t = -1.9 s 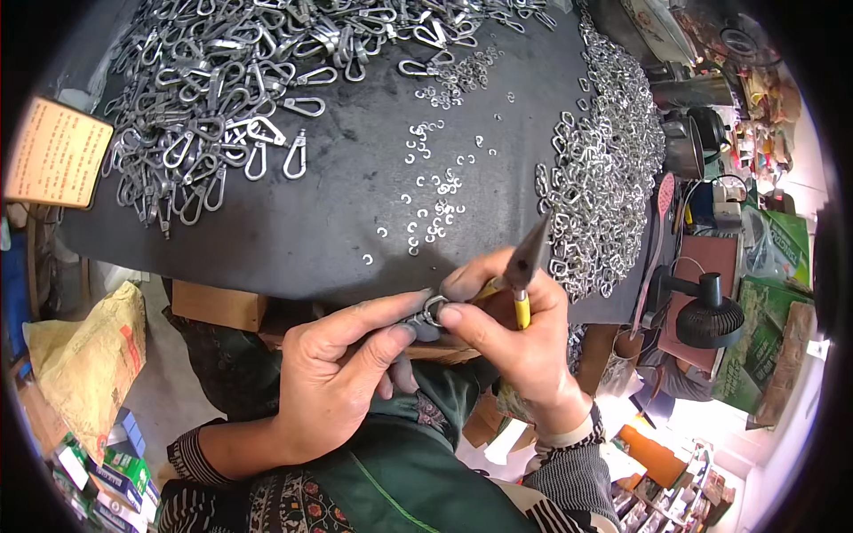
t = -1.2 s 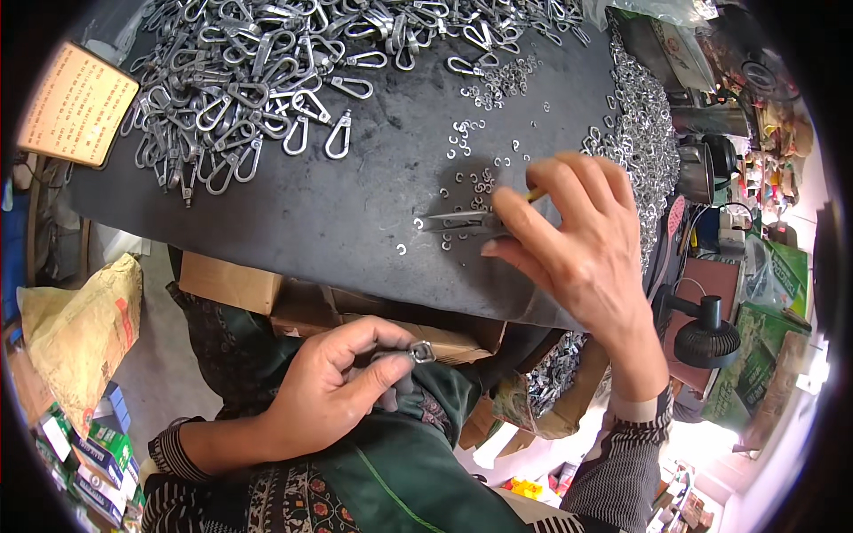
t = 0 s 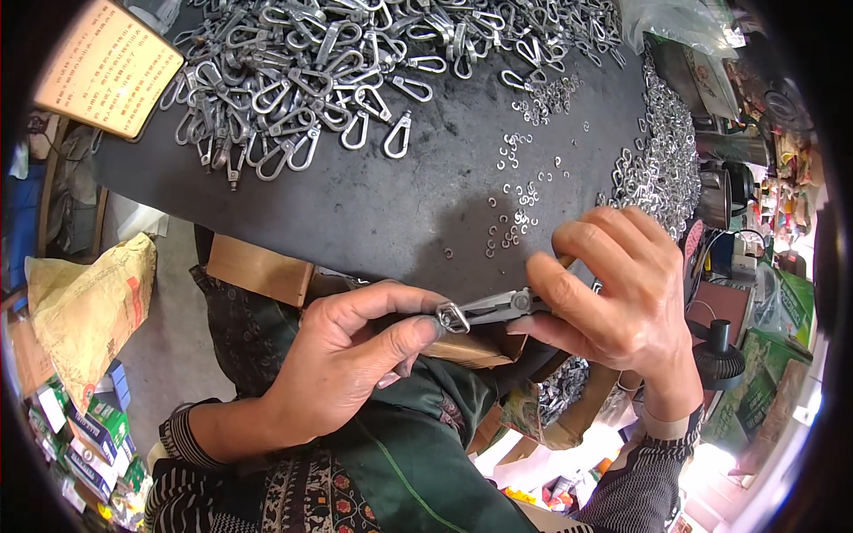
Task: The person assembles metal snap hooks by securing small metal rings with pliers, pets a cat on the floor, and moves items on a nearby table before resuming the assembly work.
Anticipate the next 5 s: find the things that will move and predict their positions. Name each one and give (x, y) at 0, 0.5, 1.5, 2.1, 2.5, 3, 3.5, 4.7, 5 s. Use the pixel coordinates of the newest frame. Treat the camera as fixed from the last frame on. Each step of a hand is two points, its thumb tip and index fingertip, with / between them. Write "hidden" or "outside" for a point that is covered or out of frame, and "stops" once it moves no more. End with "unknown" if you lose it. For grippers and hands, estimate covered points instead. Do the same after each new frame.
yellow-handled needle-nose pliers: (520, 302) (507, 359) (554, 266) (498, 287) (502, 255) (515, 326) (511, 356) (502, 341) (547, 206)
metal snap hook: (437, 320) (442, 347) hidden hidden hidden hidden hidden hidden hidden
metal snap hook: hidden hidden (385, 305) (425, 346) (409, 360) (426, 340) (419, 352) hidden hidden
left hand: (429, 327)/(443, 314) (407, 154)/(423, 93) (372, 293)/(398, 272) (424, 359)/(435, 340) (402, 367)/(418, 349) (419, 351)/(431, 332) (407, 363)/(424, 342) (460, 341)/(481, 320) (436, 362)/(448, 350)
right hand: (521, 330)/(550, 273) (501, 372)/(527, 344) (531, 277)/(541, 270) (488, 318)/(518, 271) (518, 280)/(532, 243) (518, 339)/(543, 298) (531, 364)/(549, 335) (499, 349)/(520, 310) (551, 229)/(572, 196)

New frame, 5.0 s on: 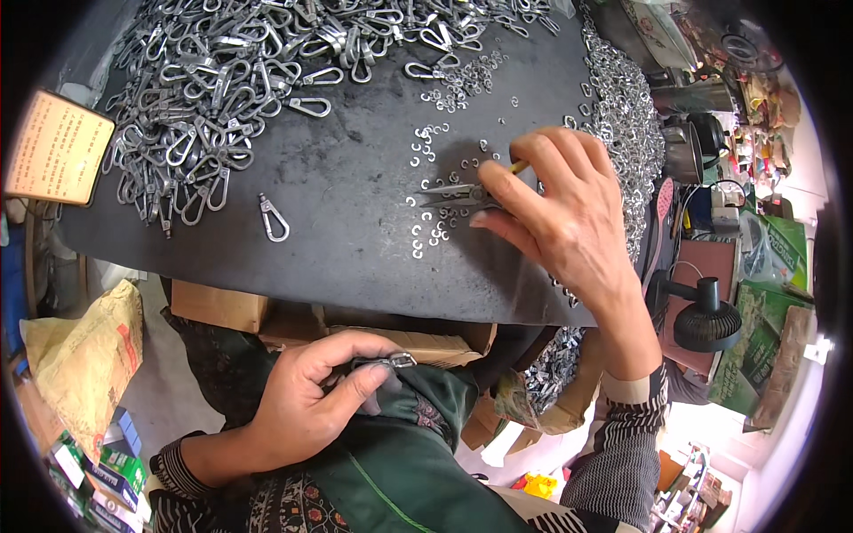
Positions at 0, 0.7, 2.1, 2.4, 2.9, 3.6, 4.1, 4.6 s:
yellow-handled needle-nose pliers: (475, 195) (466, 213) (557, 268) (566, 124) (575, 174) (451, 329) (465, 244) (471, 245)
metal snap hook: (384, 362) (370, 346) hidden hidden hidden hidden hidden hidden
metal snap hook: hidden hidden hidden hidden (290, 332) (414, 345) (406, 374) (406, 377)
small C-shaped metal ring: (411, 201) (402, 227) hidden hidden hidden hidden hidden hidden
left hand: (383, 371)/(396, 357) (366, 356)/(378, 336) (267, 81)/(275, 69) (252, 25)/outside (277, 307)/(307, 290) (419, 344)/(432, 325) (408, 383)/(426, 368) (398, 385)/(410, 366)
right hand: (485, 218)/(498, 179) (481, 230)/(497, 192) (551, 279)/(574, 268) (572, 139)/(580, 139) (571, 188)/(573, 177) (472, 344)/(471, 315) (474, 268)/(489, 230) (487, 268)/(497, 236)

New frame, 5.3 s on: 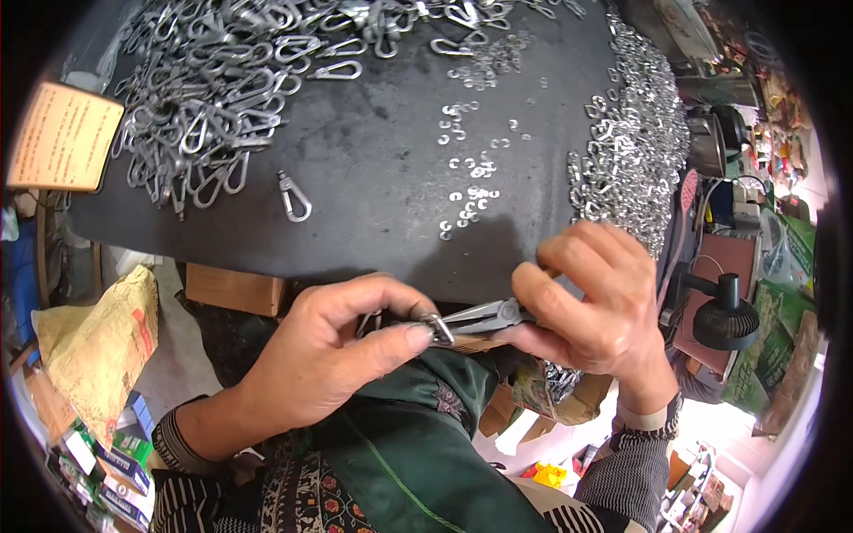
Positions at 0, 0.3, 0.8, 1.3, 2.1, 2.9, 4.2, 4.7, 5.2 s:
yellow-handled needle-nose pliers: (507, 313) (510, 321) (564, 241) (536, 319) (487, 219) (491, 311) (592, 131) (624, 179) (468, 335)
metal snap hook: (421, 325) (391, 342) hidden hidden hidden hidden hidden hidden hidden
metal snap hook: hidden hidden (413, 344) (449, 315) (417, 356) (406, 335) hidden hidden hidden
metal snap hook: hidden hidden hidden hidden hidden hidden (169, 125) (303, 243) (407, 328)
left hand: (420, 334)/(427, 328) (387, 370)/(405, 336) (401, 346)/(424, 319) (444, 323)/(462, 294) (415, 358)/(423, 338) (412, 341)/(427, 326) (138, 99)/(170, 68) (310, 250)/(336, 213) (426, 332)/(441, 314)
right hand: (502, 328)/(531, 284) (528, 325)/(542, 297) (568, 249)/(573, 231) (476, 325)/(492, 294) (511, 234)/(513, 198) (488, 326)/(512, 273) (600, 142)/(602, 130) (592, 191)/(593, 187) (469, 343)/(472, 310)

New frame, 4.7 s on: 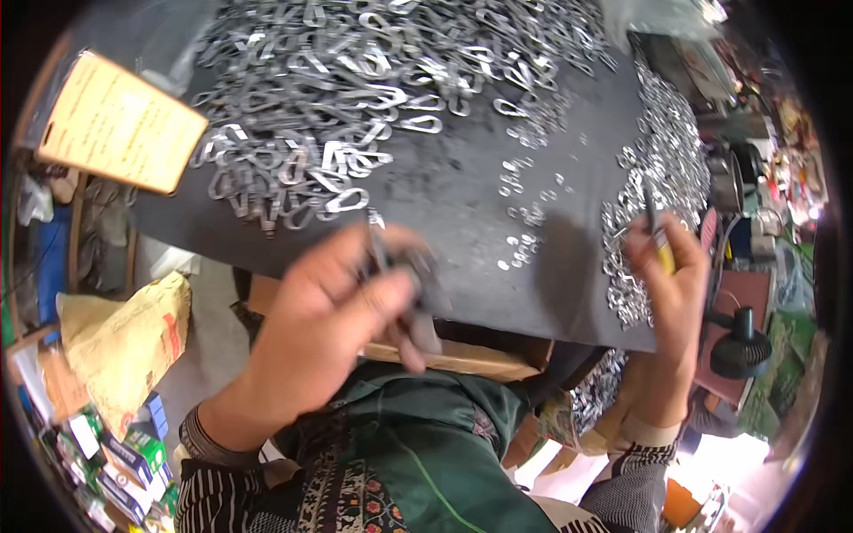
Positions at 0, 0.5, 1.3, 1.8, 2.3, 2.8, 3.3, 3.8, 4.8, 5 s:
yellow-handled needle-nose pliers: (656, 229) (521, 360) (552, 270) (552, 335) (559, 368) (539, 381) (604, 246) (598, 340) (559, 285) (559, 286)
metal snap hook: (397, 270) (469, 352) (472, 355) (483, 350) (493, 377) (472, 383) hidden hidden hidden hidden
metal snap hook: hidden hidden hidden hidden hidden hidden (442, 353) (518, 335) (479, 354) (480, 360)
left hand: (406, 278)/(426, 248) (486, 356)/(497, 342) (474, 365)/(483, 352) (481, 355)/(490, 344) (492, 380)/(498, 370) (469, 393)/(477, 384) (436, 351)/(447, 335) (512, 338)/(528, 316) (476, 367)/(487, 351) (475, 368)/(489, 357)
right hand: (629, 240)/(630, 236) (520, 368)/(527, 339) (566, 287)/(578, 251) (544, 350)/(569, 309) (556, 383)/(578, 346) (546, 389)/(565, 361) (608, 262)/(614, 247) (537, 337)/(555, 319) (565, 309)/(580, 280) (561, 311)/(582, 278)

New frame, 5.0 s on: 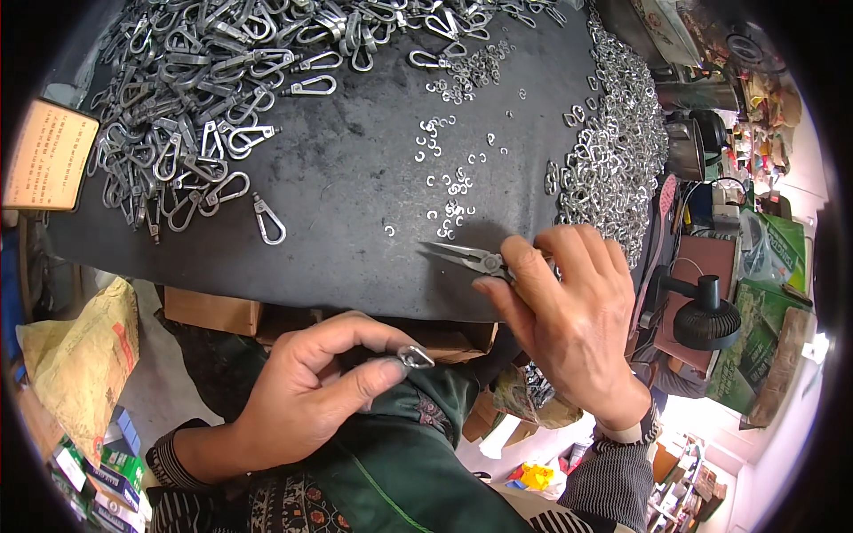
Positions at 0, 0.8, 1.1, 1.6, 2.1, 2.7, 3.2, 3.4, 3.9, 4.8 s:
yellow-handled needle-nose pliers: (490, 264) (449, 224) (468, 302) (467, 333) (509, 318) (558, 167) (544, 306) (483, 340) (489, 232) (486, 325)
metal snap hook: (400, 357) (385, 359) (370, 334) (376, 350) hidden hidden hidden hidden hidden hidden
metal snap hook: hidden hidden hidden hidden hidden (326, 326) (399, 335) (397, 343) (380, 384) (394, 353)
left hand: (394, 367)/(411, 352) (380, 370)/(394, 350) (367, 344)/(381, 327) (369, 357)/(383, 334) (191, 199)/(210, 163) (318, 320)/(324, 280) (418, 344)/(425, 319) (417, 356)/(425, 333) (404, 411)/(421, 385) (396, 354)/(402, 345)
right hand: (496, 291)/(517, 254) (478, 249)/(473, 205) (472, 327)/(495, 263) (476, 345)/(491, 300) (512, 330)/(529, 308) (561, 180)/(574, 172) (459, 330)/(481, 306) (454, 349)/(477, 318) (490, 258)/(517, 227) (478, 342)/(502, 289)

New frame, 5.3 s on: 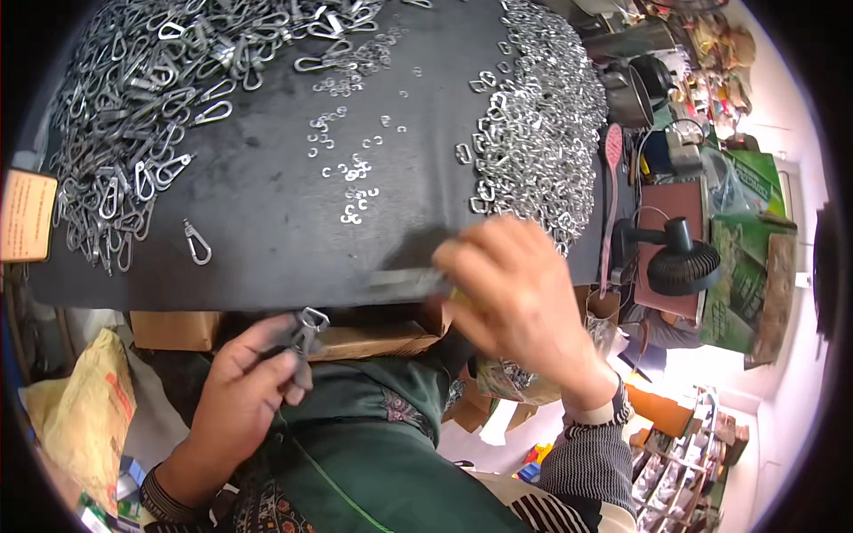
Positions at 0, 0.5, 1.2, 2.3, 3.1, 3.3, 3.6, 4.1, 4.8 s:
yellow-handled needle-nose pliers: (433, 281) (491, 166) (389, 349) (419, 297) (428, 331) (443, 325) (505, 197) (466, 166) (418, 235)
metal snap hook: hidden hidden hidden (344, 335) (358, 347) (390, 327) hidden hidden hidden
metal snap hook: hidden hidden hidden hidden hidden hidden hidden (231, 315) (338, 338)
left hand: (295, 354)/(312, 326) (327, 372)/(357, 337) (362, 351)/(380, 329) (331, 340)/(341, 327) (260, 311)/(239, 245) (169, 179)/(198, 137) (151, 163)/(184, 120) (202, 297)/(228, 281) (337, 348)/(358, 322)
right hand: (451, 291)/(455, 263) (504, 183)/(511, 173) (399, 348)/(397, 304) (413, 319)/(429, 263) (423, 348)/(440, 309) (448, 338)/(459, 309) (506, 215)/(520, 198) (473, 183)/(481, 171) (422, 264)/(434, 210)

